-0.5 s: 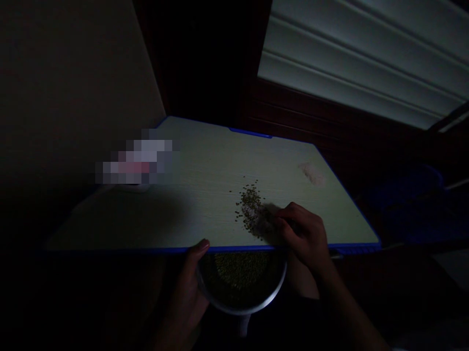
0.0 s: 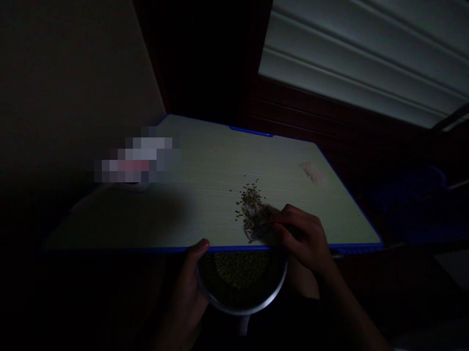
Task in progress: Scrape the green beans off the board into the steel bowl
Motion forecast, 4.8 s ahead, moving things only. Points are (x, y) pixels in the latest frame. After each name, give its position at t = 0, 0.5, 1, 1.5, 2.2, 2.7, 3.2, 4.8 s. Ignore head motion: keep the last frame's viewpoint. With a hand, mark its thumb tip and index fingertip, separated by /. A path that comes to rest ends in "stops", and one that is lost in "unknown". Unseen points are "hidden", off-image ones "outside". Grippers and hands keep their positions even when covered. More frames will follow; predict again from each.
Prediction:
clear plastic protractor: (262, 228) (259, 231) (261, 230) (259, 234) (279, 234) (275, 229) (275, 231) (272, 231)
right hand: (276, 226)/(269, 228) (272, 231)/(265, 231) (274, 230)/(266, 230) (271, 233)/(263, 232) (287, 230)/(284, 234) (284, 227)/(280, 228) (285, 230)/(279, 230) (284, 231)/(276, 230)

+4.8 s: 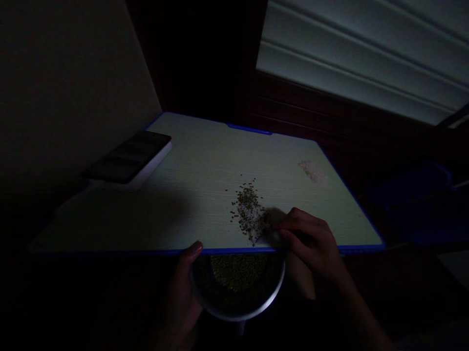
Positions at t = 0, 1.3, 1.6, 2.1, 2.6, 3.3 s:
clear plastic protractor: (268, 233) (266, 235) (264, 237) (281, 225) (281, 228) (277, 232)
right hand: (281, 233)/(272, 233) (280, 236)/(273, 234) (280, 239)/(273, 235) (294, 221)/(289, 223) (292, 226)/(289, 231) (288, 230)/(284, 235)

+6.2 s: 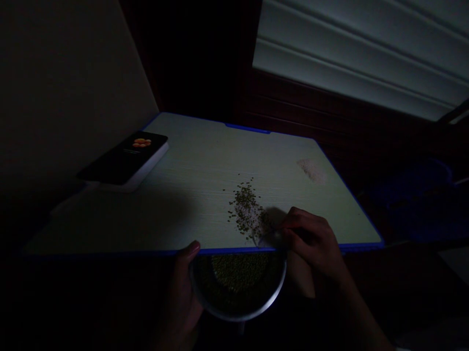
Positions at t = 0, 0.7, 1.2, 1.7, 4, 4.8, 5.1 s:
clear plastic protractor: (273, 232) (292, 217) (309, 225) (289, 238) (289, 231) (285, 229) (283, 229)
right hand: (283, 232)/(278, 236) (308, 216)/(305, 219) (318, 221)/(316, 224) (303, 236)/(302, 241) (300, 227)/(296, 232) (294, 228)/(289, 232) (295, 226)/(289, 229)

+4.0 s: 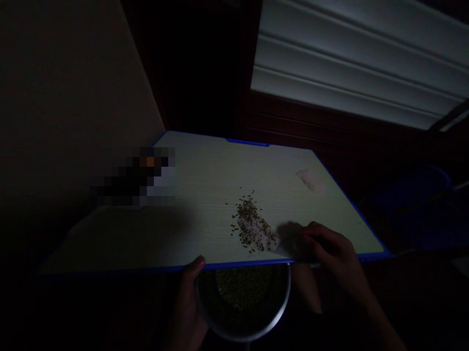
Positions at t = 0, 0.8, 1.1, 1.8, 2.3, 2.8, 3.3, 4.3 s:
clear plastic protractor: (291, 243) (287, 241) (285, 241) (286, 242) (285, 246) (283, 246) (283, 246) (275, 247)
left hand: (204, 255)/(211, 247) (205, 257)/(205, 256) (205, 255)/(206, 253) unknown
right hand: (301, 238)/(298, 244) (296, 240)/(291, 244) (297, 238)/(291, 241) (296, 239)/(292, 243) (296, 243)/(292, 247) (295, 241)/(291, 246) (294, 243)/(290, 247) (285, 244)/(279, 247)

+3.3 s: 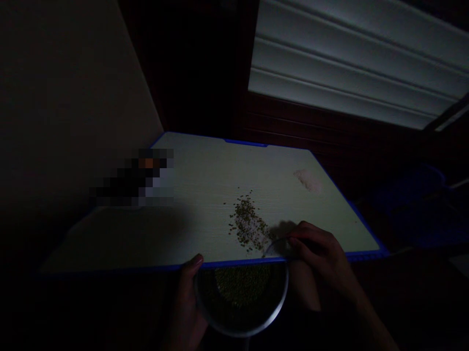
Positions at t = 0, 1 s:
right hand: (291, 241)/(287, 246) (282, 243)/(276, 245)

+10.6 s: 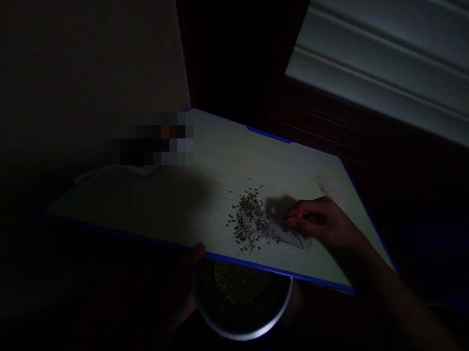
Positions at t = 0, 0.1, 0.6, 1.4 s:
clear plastic protractor: (284, 233) (282, 233) (279, 249) (282, 250)
right hand: (287, 225)/(286, 224) (285, 227)/(283, 224) (281, 245)/(277, 241) (284, 246)/(283, 243)

